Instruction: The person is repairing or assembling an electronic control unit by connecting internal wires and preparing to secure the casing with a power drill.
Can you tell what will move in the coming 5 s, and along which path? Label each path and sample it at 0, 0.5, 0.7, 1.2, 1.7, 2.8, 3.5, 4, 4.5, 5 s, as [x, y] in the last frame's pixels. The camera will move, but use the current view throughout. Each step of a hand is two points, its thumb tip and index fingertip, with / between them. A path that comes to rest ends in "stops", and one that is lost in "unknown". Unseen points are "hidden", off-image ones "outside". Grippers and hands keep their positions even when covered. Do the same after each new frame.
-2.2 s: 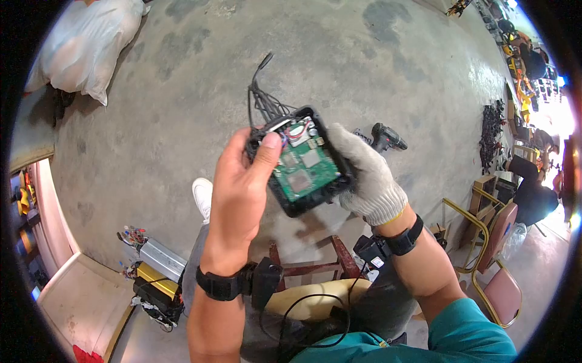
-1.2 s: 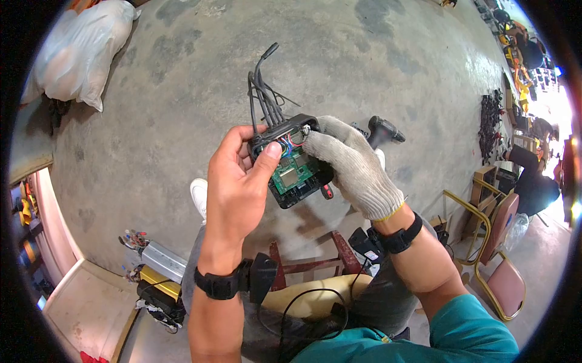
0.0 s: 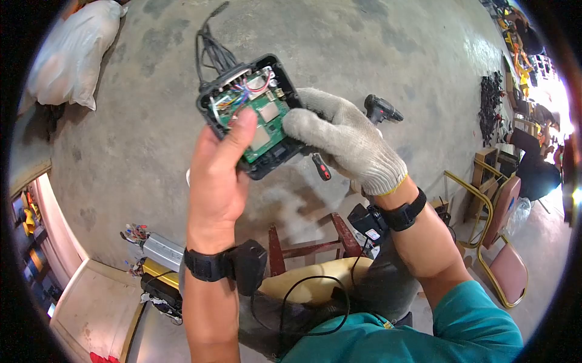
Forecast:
black control unit with green circuit board and cables: [254, 117] [189, 117] [187, 125] [170, 140] [165, 143] [261, 152] [267, 152] [269, 155] stops
small white plastic cable clamp: hidden [279, 160] [279, 160] [279, 160] hidden [290, 93] [261, 111] [254, 118] stops
left hand: [246, 107]/[257, 91] [168, 120]/[170, 93] [169, 121]/[170, 101] [151, 134]/[156, 118] [155, 132]/[157, 119] [247, 125]/[242, 107] [261, 126]/[239, 91] [262, 126]/[253, 111] stops
right hand: [294, 116]/[282, 111] [335, 111]/[330, 114] [327, 122]/[328, 126] [280, 163]/[283, 160] [276, 167]/[278, 158] [302, 111]/[297, 107] [293, 126]/[287, 109] [288, 131]/[286, 116] stops

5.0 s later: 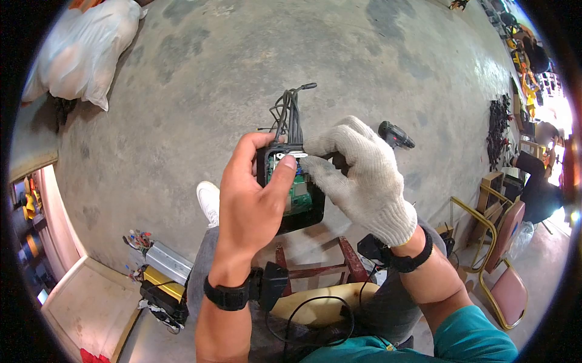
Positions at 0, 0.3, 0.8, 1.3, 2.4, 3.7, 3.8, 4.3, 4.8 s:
small white plastic cable clamp: [291, 155] [288, 155] [279, 146] [280, 149] [292, 153] [287, 149] [285, 146] [280, 147] [279, 147]
left hand: [289, 158]/[277, 144] [283, 155]/[274, 143] [262, 145]/[262, 138] [265, 146]/[261, 140] [280, 151]/[268, 141] [270, 150]/[270, 141] [266, 149]/[267, 141] [259, 149]/[266, 146] [260, 149]/[263, 143]
right hand: [312, 164]/[316, 151] [312, 162]/[315, 148] [330, 141]/[323, 127] [323, 147]/[312, 142] [309, 160]/[308, 143] [307, 153]/[307, 139] [311, 149]/[307, 141] [319, 138]/[312, 137] [320, 138]/[309, 137]

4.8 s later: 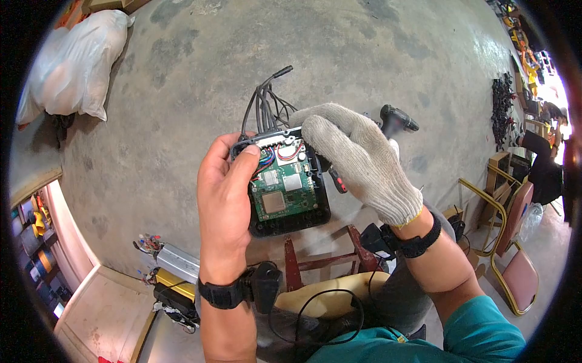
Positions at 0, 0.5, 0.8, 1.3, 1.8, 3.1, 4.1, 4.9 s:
black control unit with green circuit board and cables: [282, 181] [285, 184] [285, 184] [283, 187] [284, 184] [284, 182] [293, 175] [292, 160]
small white plastic cable clamp: [271, 141] [271, 140] [272, 142] [275, 148] [278, 149] [274, 150] [283, 137] [298, 143]
left hand: [251, 144]/[254, 138] [249, 144]/[255, 141] [248, 143]/[256, 142] [258, 145]/[257, 142] [261, 152]/[256, 138] [263, 165]/[268, 135] [272, 159]/[266, 130] [281, 160]/[274, 120]
right hand: [312, 127]/[301, 127] [310, 134]/[303, 124] [312, 142]/[301, 126] [307, 134]/[301, 129] [307, 129]/[301, 129] [301, 150]/[291, 130] [306, 138]/[303, 116] [327, 107]/[295, 117]

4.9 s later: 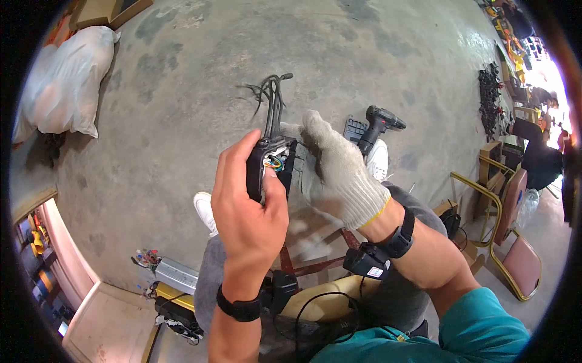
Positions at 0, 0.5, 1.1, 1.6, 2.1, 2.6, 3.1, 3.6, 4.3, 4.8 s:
black control unit with green circuit board and cables: [272, 170] [261, 184] [268, 193] [281, 197] [286, 191] [286, 191] [283, 192] [285, 193] [283, 202] [282, 200]
small white plastic cable clamp: [276, 152] [252, 147] [255, 155] [276, 161] [272, 156] [271, 159] [270, 159] [272, 159] [277, 165] [276, 164]
left hand: [261, 170]/[252, 132] [232, 151]/[224, 140] [239, 161]/[218, 142] [263, 168]/[241, 144] [251, 170]/[255, 154] [251, 173]/[253, 157] [248, 170]/[252, 154] [250, 169]/[253, 157] [256, 177]/[260, 166] [256, 174]/[263, 155]
right hand: [305, 114]/[275, 127] [284, 163]/[266, 137] [282, 179]/[265, 140] [277, 170]/[275, 147] [281, 157]/[283, 136] [281, 159]/[284, 137] [279, 162]/[282, 137] [284, 163]/[277, 134] [288, 181]/[278, 152] [285, 185]/[277, 149]

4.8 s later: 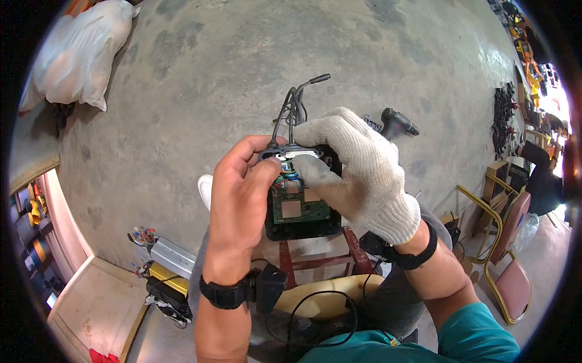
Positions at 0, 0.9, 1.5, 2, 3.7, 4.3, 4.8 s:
black control unit with green circuit board and cables: [299, 191] [299, 189] [295, 188] [297, 181] [302, 185] [302, 184] [303, 179]
small white plastic cable clamp: [297, 153] [300, 151] [294, 151] [294, 144] [294, 146] [296, 144] [293, 139]
left hand: [274, 162]/[284, 143] [284, 150]/[285, 138] [284, 153]/[279, 143] [281, 146]/[277, 136] [279, 153]/[277, 137] [277, 154]/[277, 138] [258, 152]/[270, 131]
right hand: [304, 177]/[302, 139] [305, 156]/[301, 135] [306, 155]/[297, 131] [307, 147]/[299, 120] [309, 149]/[310, 125] [308, 149]/[310, 125] [307, 152]/[313, 115]

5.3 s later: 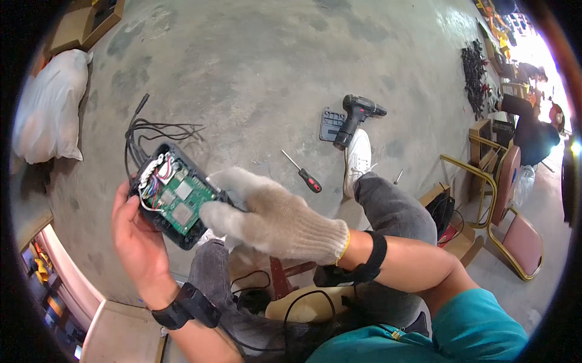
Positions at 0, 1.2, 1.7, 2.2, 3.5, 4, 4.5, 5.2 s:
black control unit with green circuit board and cables: [176, 195] [329, 29] [360, 51] [339, 62] [226, 156] [223, 161] [223, 164] [220, 167]
small white plastic cable clamp: [151, 169] hidden hidden hidden [203, 129] [198, 138] [196, 141] [193, 142]
left hand: [126, 199]/[132, 176] [200, 184]/[198, 183] [221, 164]/[216, 160] [224, 161]/[221, 160] [175, 168]/[174, 164] [179, 164]/[179, 162] [175, 166]/[174, 165] [175, 165]/[173, 162]
right hand: [209, 212]/[216, 196] [362, 60]/[344, 56] [381, 115]/[381, 90] [351, 126]/[359, 90] [252, 177]/[256, 166] [252, 183]/[253, 162] [252, 188]/[253, 166] [249, 187]/[251, 171]

